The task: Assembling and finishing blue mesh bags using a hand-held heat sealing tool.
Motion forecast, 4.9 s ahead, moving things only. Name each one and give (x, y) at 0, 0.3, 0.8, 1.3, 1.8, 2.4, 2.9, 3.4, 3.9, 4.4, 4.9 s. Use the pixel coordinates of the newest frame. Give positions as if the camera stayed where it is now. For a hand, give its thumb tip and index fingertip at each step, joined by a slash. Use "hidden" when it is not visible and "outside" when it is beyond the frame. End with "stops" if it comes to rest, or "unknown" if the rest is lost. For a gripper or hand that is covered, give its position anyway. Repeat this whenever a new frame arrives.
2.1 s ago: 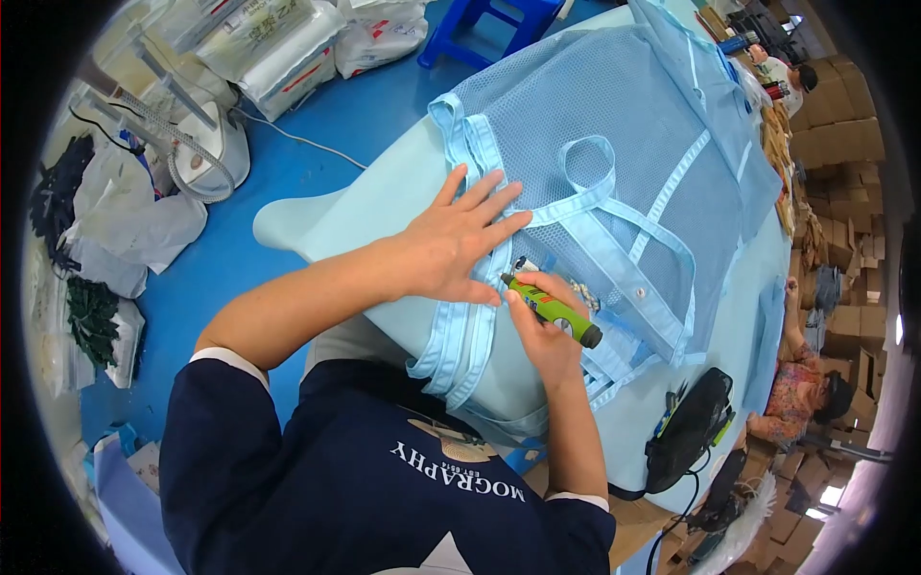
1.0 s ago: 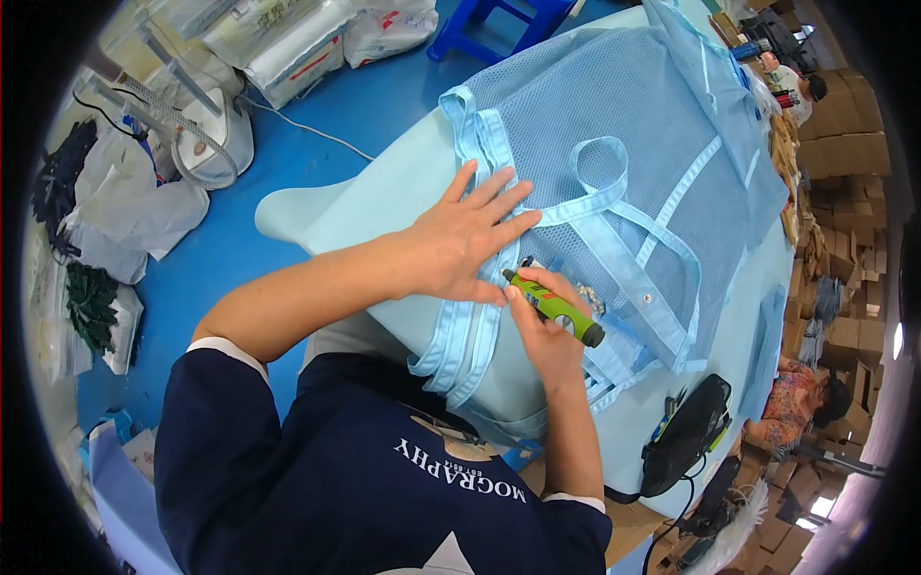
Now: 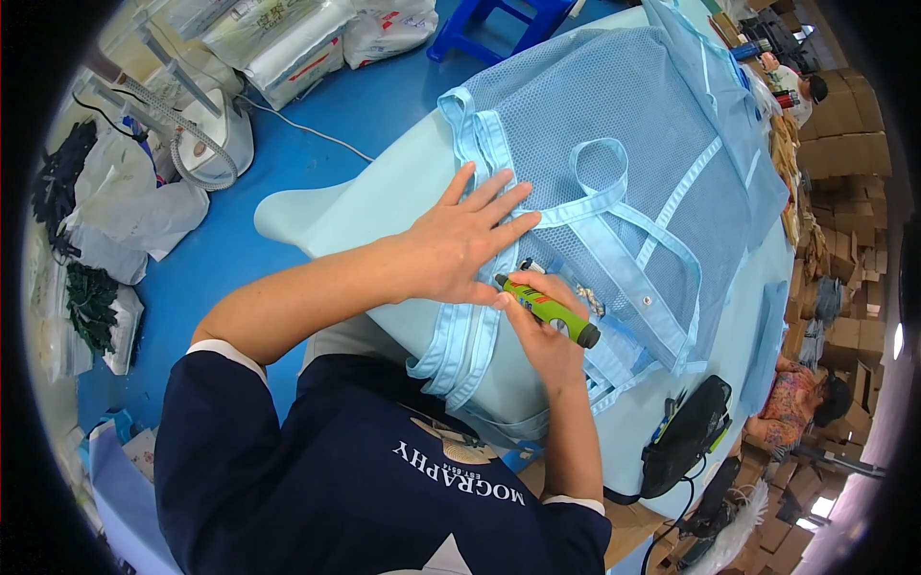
green pen-shaped heat tool: (551, 310) (550, 310) (550, 309) (550, 308) (548, 312) (544, 307) (549, 308) (551, 319) (553, 317) (533, 313) (629, 384)
right hand: (506, 299)/(519, 277) (506, 297)/(518, 279) (503, 296)/(518, 276) (504, 295)/(515, 278) (505, 296)/(517, 277) (502, 292)/(518, 274) (510, 294)/(523, 276) (513, 299)/(527, 281) (511, 299)/(524, 281) (496, 296)/(511, 276) (588, 358)/(612, 342)

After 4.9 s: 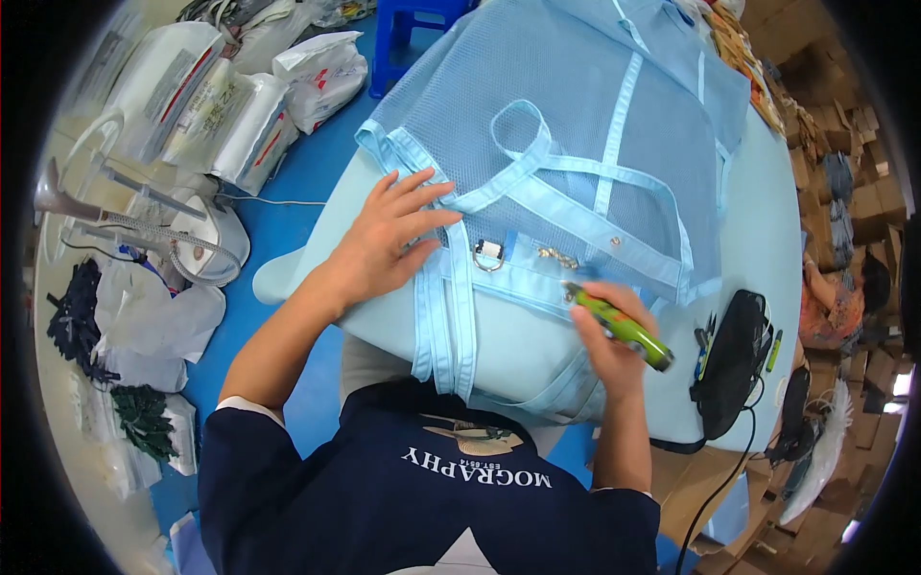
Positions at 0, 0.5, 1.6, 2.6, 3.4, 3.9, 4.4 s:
green pen-shaped heat tool: (620, 326) (625, 428) (651, 384) (675, 375) (660, 371) stops
left hand: (429, 249)/(458, 224) (429, 266)/(457, 264) (579, 375)/(606, 365) (584, 385)/(611, 373) stops
right hand: (570, 314)/(585, 290) (624, 399)/(646, 389) (651, 360)/(660, 354) (665, 355)/(660, 352) (642, 352)/(644, 349) stops

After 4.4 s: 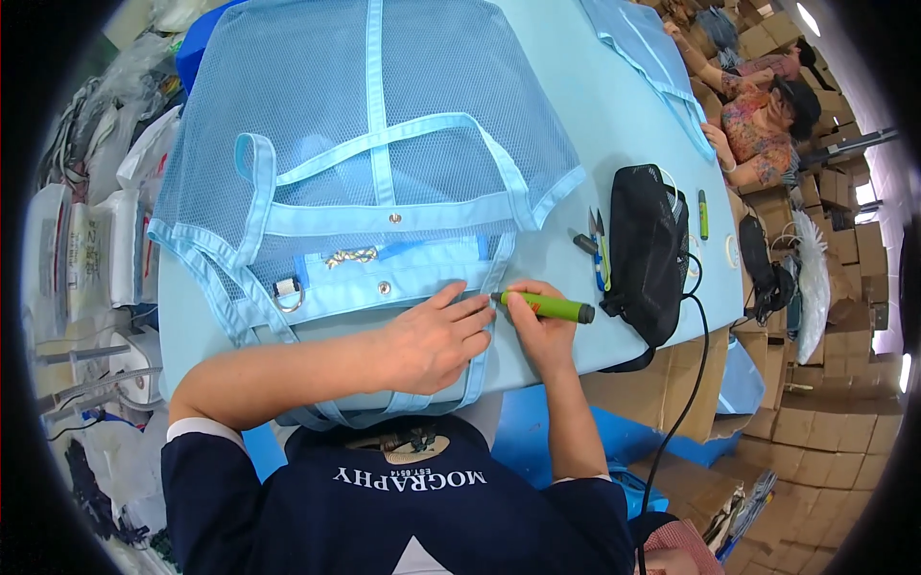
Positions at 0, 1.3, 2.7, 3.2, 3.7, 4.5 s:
green pen-shaped heat tool: (545, 305) (524, 303) (534, 308) (532, 310) (546, 300) (539, 304)
right hand: (512, 298)/(514, 288) (492, 297)/(500, 284) (496, 300)/(504, 289) (496, 298)/(505, 285) stops

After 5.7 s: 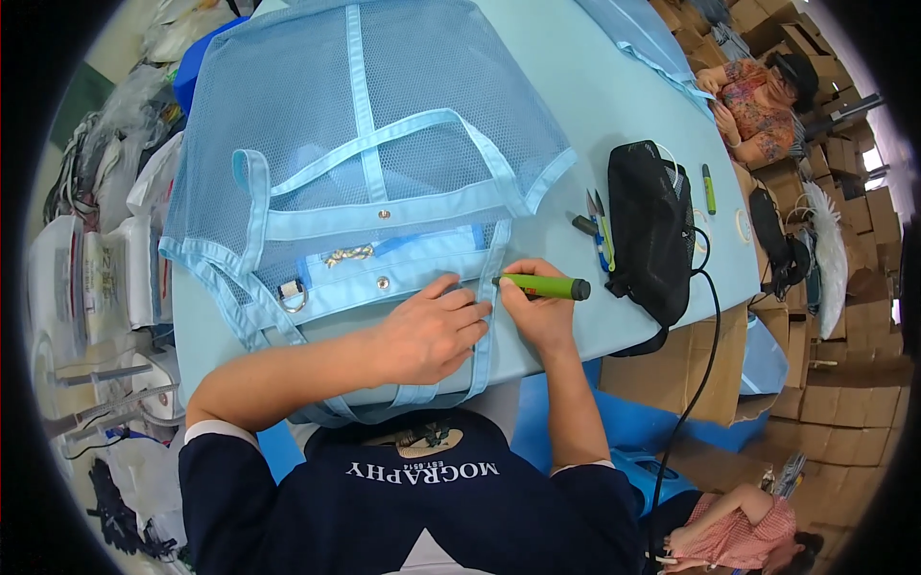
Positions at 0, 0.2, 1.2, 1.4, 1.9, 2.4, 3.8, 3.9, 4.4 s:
green pen-shaped heat tool: (544, 286) (543, 287) (548, 277) (545, 278) (537, 281) (537, 276) (501, 400) (517, 392) (596, 293)
left hand: (464, 352)/(485, 329) (464, 352)/(486, 330) (467, 349)/(483, 329) (467, 349)/(484, 329) (467, 350)/(485, 330) (463, 347)/(483, 328) (303, 382)/(315, 359) (295, 374)/(311, 359) (267, 310)/(270, 302)
right hand: (503, 283)/(509, 275) (505, 283)/(511, 275) (506, 278)/(512, 273) (503, 278)/(509, 274) (497, 279)/(503, 272) (497, 274)/(503, 272) (486, 380)/(480, 374) (493, 369)/(494, 364) (555, 267)/(572, 241)

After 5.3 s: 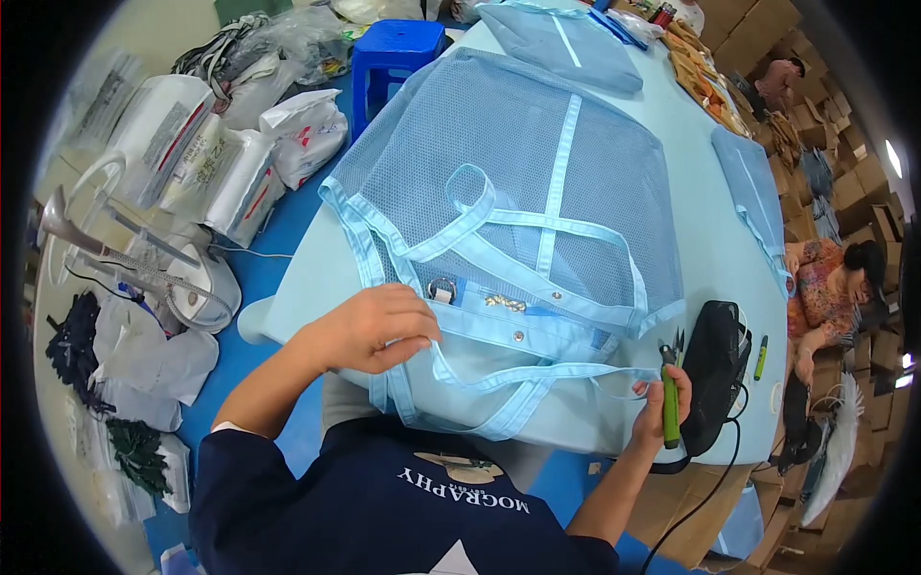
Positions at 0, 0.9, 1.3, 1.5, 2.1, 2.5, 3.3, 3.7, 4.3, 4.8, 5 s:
green pen-shaped heat tool: (671, 402) (563, 292) (537, 272) (538, 304) (517, 291) (507, 278) (493, 278) (488, 275) (494, 268) stops
left hand: (426, 345)/(439, 339) (484, 179)/(485, 178) (466, 207)/(475, 195) (447, 286)/(463, 271) (427, 308)/(448, 296) (427, 311)/(449, 294) (419, 312)/(436, 295) (421, 307)/(436, 293) (424, 309)/(437, 293) stops
right hand: (657, 382)/(670, 365) (557, 258)/(567, 238) (514, 262)/(517, 238) (513, 290)/(517, 267) (481, 281)/(482, 264) (470, 278)/(473, 270) (465, 278)/(469, 271) stops

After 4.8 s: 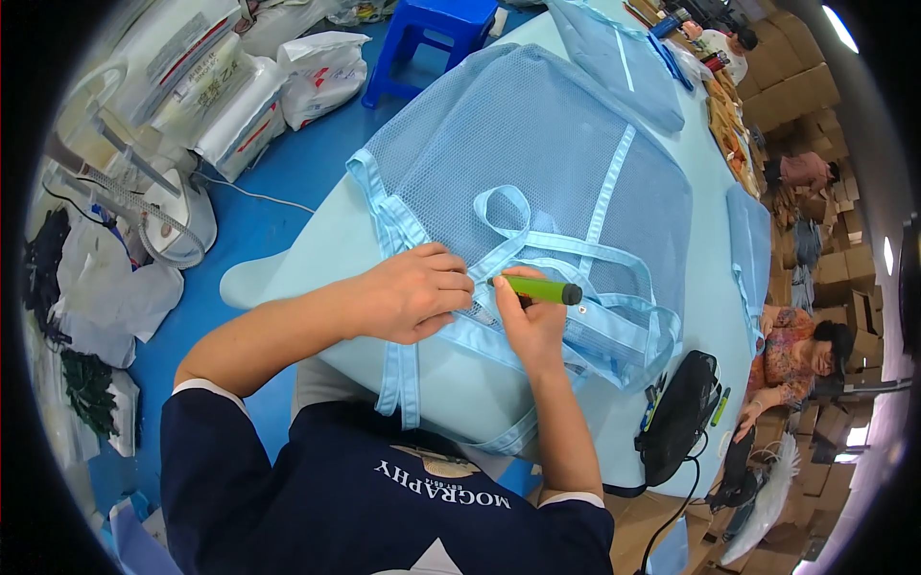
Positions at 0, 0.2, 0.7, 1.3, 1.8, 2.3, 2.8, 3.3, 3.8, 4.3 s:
green pen-shaped heat tool: (538, 289) (533, 289) (531, 286) (535, 283) (533, 272) (541, 269) (538, 268) stops

